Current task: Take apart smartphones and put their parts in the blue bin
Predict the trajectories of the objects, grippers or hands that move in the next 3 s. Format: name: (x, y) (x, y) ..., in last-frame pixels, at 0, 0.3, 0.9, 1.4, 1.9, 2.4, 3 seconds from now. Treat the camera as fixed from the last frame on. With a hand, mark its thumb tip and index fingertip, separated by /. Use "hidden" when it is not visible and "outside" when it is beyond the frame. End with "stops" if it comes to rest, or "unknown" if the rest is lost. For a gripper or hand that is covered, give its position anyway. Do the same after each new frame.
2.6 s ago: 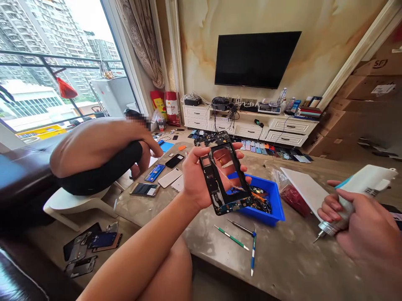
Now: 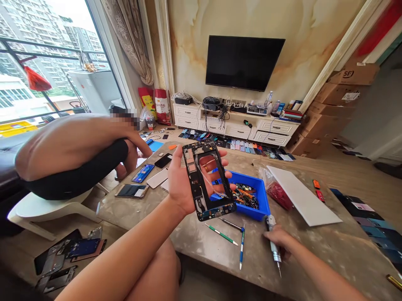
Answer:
black smartphone frame: (209, 181) (204, 181) (218, 191) (215, 193) (214, 193) (215, 194) (211, 194)
white electric screwdriver: (274, 242) (289, 236) (392, 223) (344, 191) (335, 188) (336, 189) (331, 207)
small circuit board with flex cable: (216, 212) (213, 211) (230, 221) (225, 221) stops
left hand: (185, 146)/(223, 147) (181, 148)/(219, 150) (193, 158)/(225, 160) (193, 158)/(224, 162) (193, 158)/(218, 159) (194, 157)/(219, 160) (186, 158)/(215, 161)
right hand: (261, 227)/(264, 228) (270, 220)/(272, 225) outside/(383, 193) (333, 171)/(318, 174) (314, 166)/(303, 170) (314, 167)/(302, 170) (310, 185)/(297, 183)

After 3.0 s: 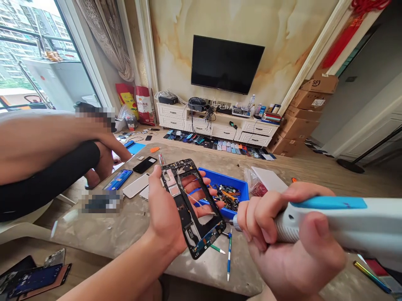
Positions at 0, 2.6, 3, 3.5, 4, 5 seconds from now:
black smartphone frame: (193, 207) (188, 197) (191, 191) (196, 193) (198, 198) (197, 193)
white electric screwdriver: (327, 222) (267, 240) stops
green pry tool: (216, 248) (203, 242) (215, 224) (270, 194) (237, 207) (243, 192)
small circuit board with flex cable: (207, 241) (196, 229) (198, 225) (204, 229) stops
left hand: (164, 166)/(199, 168) (169, 167)/(200, 166) (171, 160)/(205, 159) (173, 161)/(208, 160) (181, 164)/(212, 169) (177, 161)/(212, 163)
right hand: (309, 204)/(292, 200) (205, 247)/(206, 241) (209, 228)/(211, 227) (250, 203)/(240, 223) (219, 221)/(217, 227) unknown

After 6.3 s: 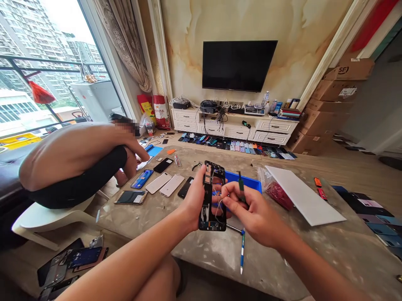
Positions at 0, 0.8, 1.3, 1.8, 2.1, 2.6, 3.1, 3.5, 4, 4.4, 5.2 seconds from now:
black smartphone frame: (213, 196) (195, 179) (200, 181) (203, 181) (206, 184) (209, 187) (209, 189) (206, 191) (202, 187) (202, 187) (215, 196)
green pry tool: (242, 189) (297, 165) (271, 175) (278, 167) (286, 173) (260, 208) (250, 197) (252, 202) (230, 232) (228, 233) (237, 198)
thin antenna cable: (218, 207) (255, 180) (249, 181) hidden hidden hidden hidden hidden hidden hidden hidden
small circuit board with flex cable: (214, 225) (200, 202) (203, 209) (206, 210) (207, 213) (209, 218) (210, 219) (209, 218) (209, 211) (210, 210) (217, 228)
left hand: (208, 167)/(223, 183) (183, 156)/(206, 162) (186, 156)/(215, 159) (187, 155)/(217, 159) (190, 157)/(221, 161) (192, 159)/(225, 163) (195, 160)/(223, 167) (187, 162)/(216, 166) (181, 160)/(207, 163) (180, 161)/(208, 161) (203, 165)/(229, 178)
right hand: (222, 197)/(223, 201) (264, 172)/(262, 172) (256, 175)/(257, 178) (266, 167)/(261, 176) (284, 162)/(267, 172) (229, 206)/(220, 206) (229, 199)/(223, 217) (223, 209)/(218, 212) (232, 238)/(219, 233) (232, 239)/(220, 236) (222, 206)/(213, 203)

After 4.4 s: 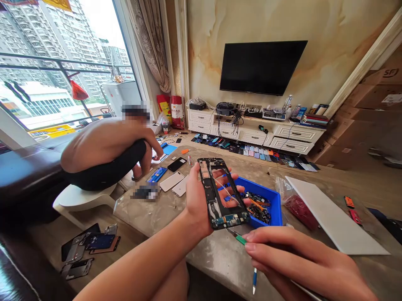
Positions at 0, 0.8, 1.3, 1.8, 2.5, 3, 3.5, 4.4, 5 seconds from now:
black smartphone frame: (222, 193) (237, 206) (236, 207) (237, 205) (236, 203) (235, 203) (235, 202) (236, 203) (233, 201)
green pry tool: (258, 253) (267, 214) (251, 219) (252, 217) (248, 217) (250, 215) (250, 217) (246, 223) (259, 215)
small circuit board with flex cable: (230, 220) (239, 241) hidden hidden hidden hidden hidden hidden hidden
left hand: (201, 163)/(230, 166) (225, 170)/(253, 187) (229, 174)/(254, 188) (229, 170)/(249, 183) (227, 167)/(246, 183) (226, 168)/(245, 183) (224, 168)/(244, 182) (227, 168)/(244, 187) (222, 168)/(244, 182)
right hand: (261, 260)/(249, 256) (249, 219)/(237, 215) (236, 225)/(235, 233) (240, 225)/(241, 236) (242, 229)/(242, 239) (244, 229)/(242, 238) (239, 237)/(234, 230) (235, 230)/(236, 241) (240, 219)/(238, 227)

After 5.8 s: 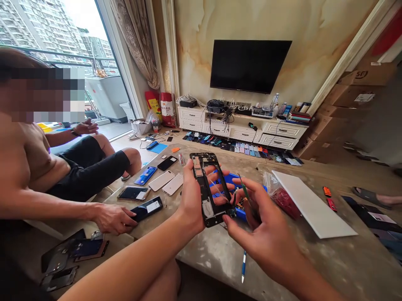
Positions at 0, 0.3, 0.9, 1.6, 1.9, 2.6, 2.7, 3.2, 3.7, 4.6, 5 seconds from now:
black smartphone frame: (212, 189) (204, 186) (201, 184) (197, 181) (197, 179) (195, 177) (193, 177) (193, 178) (190, 174) (187, 171) (187, 170)
green pry tool: (247, 199) (251, 205) (248, 198) (254, 191) (248, 187) (252, 184) (251, 183) (244, 182) (237, 193) (252, 181) (247, 185)
small circuit board with flex cable: (237, 194) (235, 197) (237, 197) (235, 192) (238, 190) (241, 189) (241, 189) (235, 187) (230, 189) (237, 185) (232, 188)
left hand: (195, 159)/(216, 167) (183, 160)/(213, 158) (180, 161)/(210, 159) (176, 155)/(208, 160) (176, 154)/(205, 157) (169, 151)/(202, 153) (167, 151)/(200, 151) (171, 152)/(199, 152) (170, 150)/(194, 149) (160, 148)/(193, 148) (162, 148)/(195, 146)
right hand: (228, 215)/(232, 186) (230, 210)/(231, 209) (228, 203)/(227, 206) (228, 197)/(225, 194) (231, 193)/(225, 190) (237, 189)/(234, 192) (236, 188)/(233, 192) (230, 187)/(229, 186) (227, 193)/(226, 191) (231, 185)/(229, 183) (224, 190)/(221, 189)

